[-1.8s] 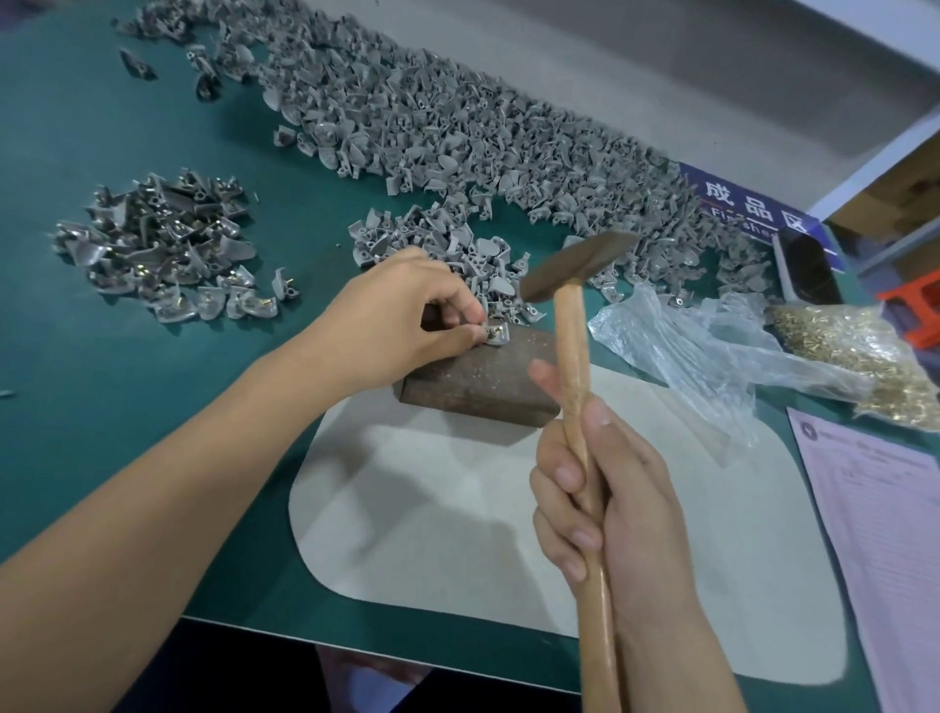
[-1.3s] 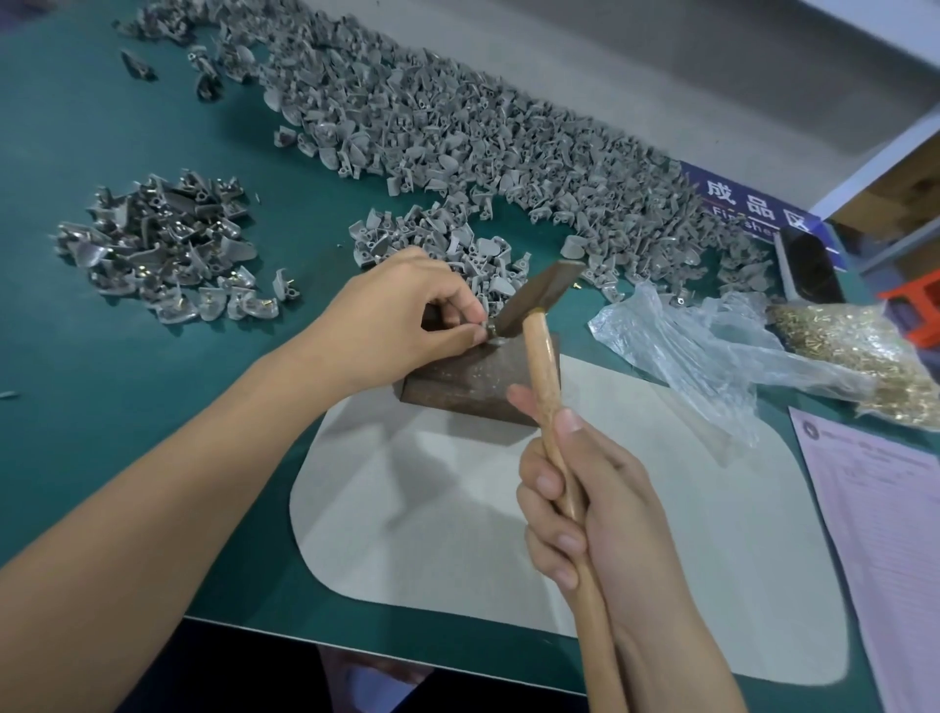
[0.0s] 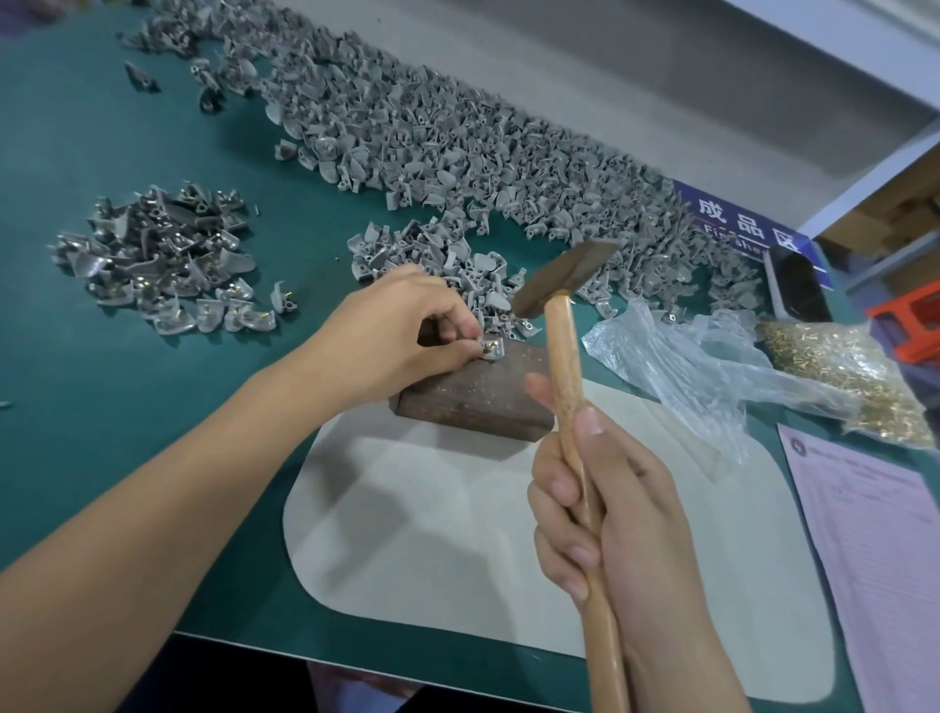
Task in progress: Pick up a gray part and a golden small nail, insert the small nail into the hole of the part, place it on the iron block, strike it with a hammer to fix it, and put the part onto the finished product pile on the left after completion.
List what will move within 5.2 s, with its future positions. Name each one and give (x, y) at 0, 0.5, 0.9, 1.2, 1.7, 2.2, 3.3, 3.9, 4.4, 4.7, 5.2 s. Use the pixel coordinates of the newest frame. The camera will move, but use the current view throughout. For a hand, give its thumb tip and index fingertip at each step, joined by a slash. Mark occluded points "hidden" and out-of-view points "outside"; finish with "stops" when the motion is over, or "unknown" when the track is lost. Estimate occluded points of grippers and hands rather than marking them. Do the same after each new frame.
wooden-handled hammer: (577, 459) (582, 461) (584, 461) (556, 478) (557, 469) (587, 458) (551, 476) (545, 469) (571, 461) (578, 470) (573, 460)
right hand: (578, 409)/(523, 383) (580, 410)/(524, 389) (588, 416)/(528, 401) (547, 418)/(502, 420) (553, 417)/(501, 405) (591, 405)/(534, 383) (545, 423)/(493, 407) (526, 411)/(486, 399) (563, 406)/(513, 391) (564, 406)/(516, 397) (574, 415)/(519, 390)

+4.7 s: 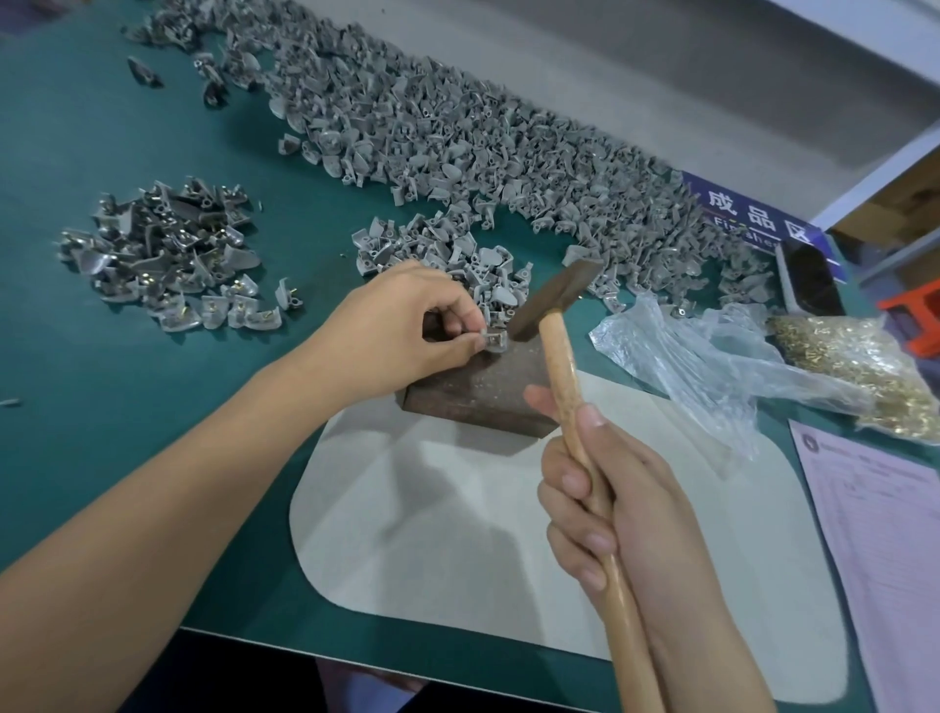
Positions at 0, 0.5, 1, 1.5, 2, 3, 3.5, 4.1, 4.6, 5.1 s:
wooden-handled hammer: (586, 468) (581, 458) (630, 477) (609, 499) stops
gray part with golden nail: (495, 341) (497, 341) (496, 339) (446, 293) (249, 317) hidden hidden (279, 332) stops
small gray part: hidden hidden hidden hidden hidden hidden hidden (432, 289) (462, 306) (466, 317)
left hand: (483, 336)/(479, 331) (485, 337)/(480, 331) (484, 334)/(480, 333) (449, 292)/(444, 293) (261, 316)/(243, 321) (377, 312)/(383, 272) (398, 295)/(403, 283) (423, 303)/(436, 262) (455, 320)/(465, 283) (450, 316)/(467, 295)
right hand: (572, 404)/(524, 394) (583, 412)/(527, 387) (614, 430)/(593, 437) (568, 371)/(574, 336) (313, 370)/(330, 342) (455, 279)/(456, 281) (514, 330)/(503, 327) (508, 339)/(495, 319) (533, 316)/(533, 368) (534, 316)/(526, 345)

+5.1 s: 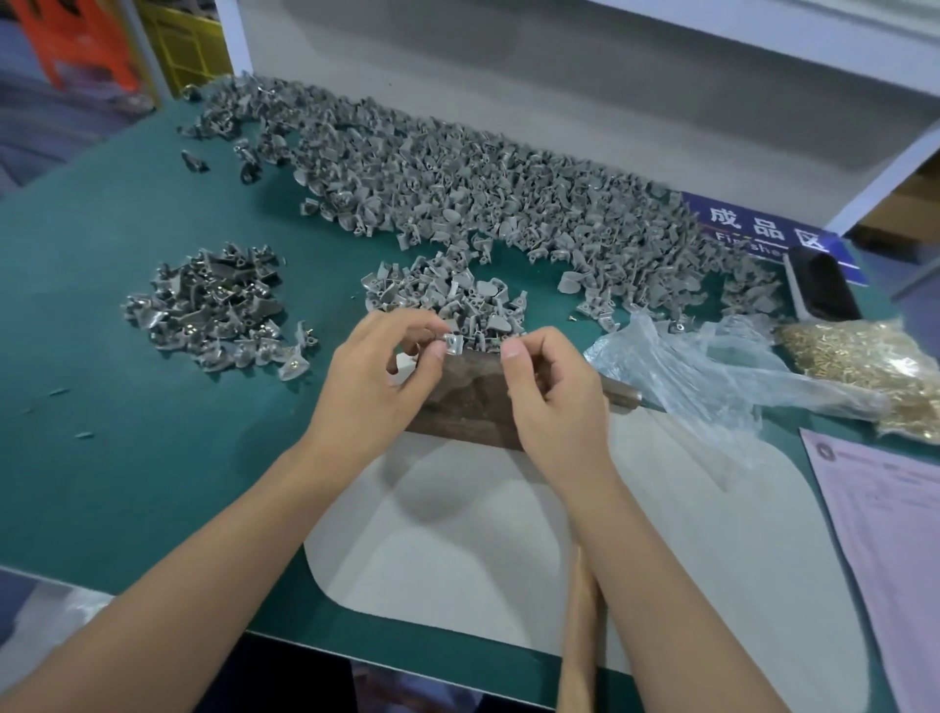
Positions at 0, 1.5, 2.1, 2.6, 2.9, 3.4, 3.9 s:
wooden-handled hammer: (587, 522) (587, 522) (587, 522) (587, 522) (587, 522) (587, 522) (605, 418)
small gray part: (451, 344) (462, 369) (463, 363) (462, 369) (459, 364) (504, 377) (479, 359)
small golden nail: hidden hidden (469, 362) (470, 368) (468, 363) (508, 375) (483, 357)
left hand: (438, 344)/(449, 324) (450, 373)/(456, 354) (447, 369)/(449, 351) (456, 373)/(459, 359) (454, 368)/(458, 355) (494, 374)/(493, 371) (466, 361)/(466, 356)
right hand: (512, 339)/(508, 366) (484, 368)/(482, 364) (486, 366)/(478, 364) (482, 374)/(474, 370) (478, 371)/(470, 365) (576, 435)/(612, 421) (581, 349)/(534, 317)

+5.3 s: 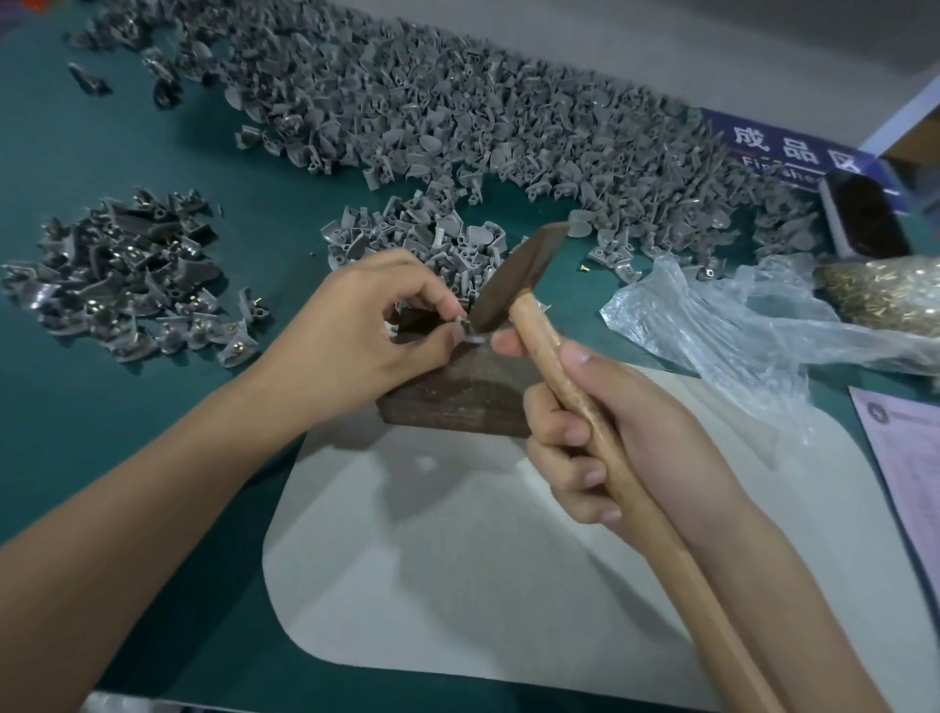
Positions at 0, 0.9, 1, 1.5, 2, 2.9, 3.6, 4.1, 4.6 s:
wooden-handled hammer: (613, 463) (598, 458) (592, 462) (587, 448) (590, 447) (652, 450) (608, 489) stops
small gray part: (474, 334) (473, 330) (473, 330) (474, 327) (470, 326) (472, 322) (488, 351) (503, 347) (500, 341)
left hand: (459, 330)/(456, 324) (459, 330)/(451, 323) (458, 328)/(451, 324) (457, 326)/(451, 321) (453, 326)/(448, 318) (454, 328)/(452, 320) (481, 346)/(482, 336) (482, 340)/(486, 331) (475, 344)/(486, 327)
right hand: (558, 345)/(489, 344) (551, 349)/(497, 364) (544, 352)/(487, 367) (557, 347)/(497, 357) (554, 347)/(483, 351) (611, 333)/(599, 362) (509, 352)/(504, 344) (534, 338)/(527, 339) (531, 344)/(520, 332)

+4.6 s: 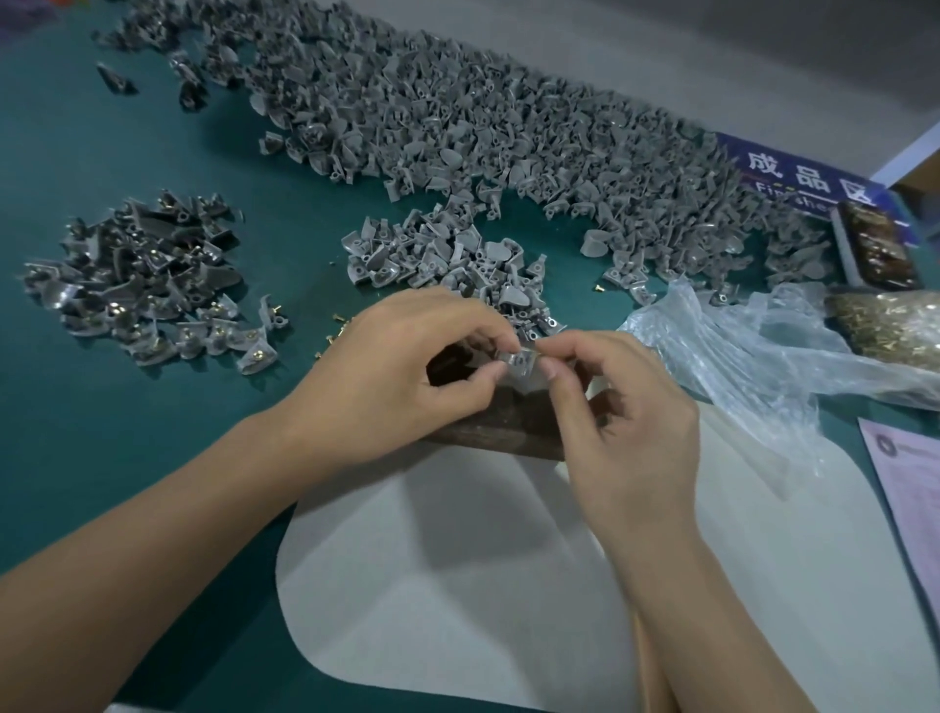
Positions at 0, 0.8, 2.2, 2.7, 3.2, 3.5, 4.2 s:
wooden-handled hammer: (629, 529) (629, 529) (629, 529) (656, 479) (621, 481) (616, 499) (597, 482)
small gray part: (520, 362) (520, 372) (512, 360) (491, 350) stops
small golden nail: hidden hidden (518, 357) (490, 347) stops
left hand: (495, 364)/(507, 347) (509, 368)/(516, 352) (500, 357)/(497, 351) (475, 347)/(472, 341) stops
right hand: (550, 365)/(541, 354) (543, 376)/(540, 376) (617, 370)/(630, 390) (655, 366)/(622, 370) (612, 354)/(558, 351) (594, 362)/(541, 392) (579, 372)/(521, 399)

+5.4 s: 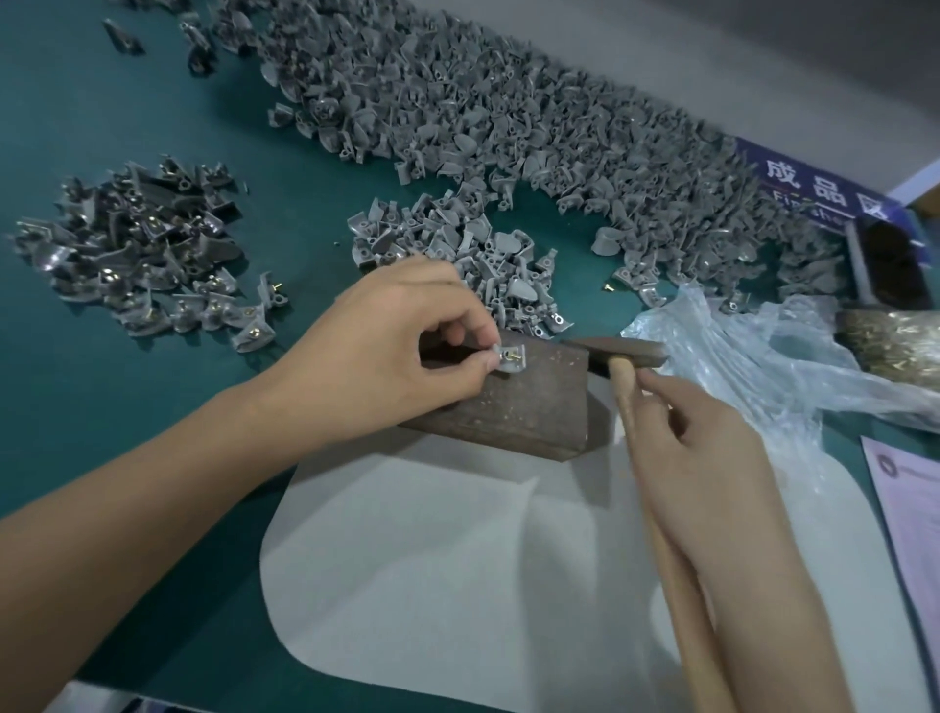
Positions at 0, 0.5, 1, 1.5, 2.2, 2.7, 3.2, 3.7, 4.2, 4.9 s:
wooden-handled hammer: (656, 507) (623, 533) stops
small gray part: (510, 357) (515, 372) (528, 353) (538, 352) (533, 360) (537, 374) (542, 369) (537, 373) (536, 377) (530, 367)
small golden nail: (514, 354) (521, 374) (546, 363) (576, 351) (543, 358) (546, 371) (552, 367) (548, 372) (545, 373) (539, 368)
left hand: (490, 354)/(489, 351) (506, 367)/(506, 358) (514, 357)/(518, 341) (518, 355)/(524, 336) (527, 368)/(531, 352) (526, 377)/(529, 362) (533, 373)/(536, 351) (525, 373)/(527, 353) (517, 377)/(525, 361) (521, 370)/(528, 350)
right hand: (636, 386)/(616, 402) (540, 378)/(534, 366) (587, 354)/(584, 341) (586, 358)/(586, 342) (557, 371)/(550, 369) (561, 372)/(557, 377) (578, 364)/(566, 372) (573, 374)/(565, 371) (571, 375)/(564, 376) (559, 373)/(547, 372)

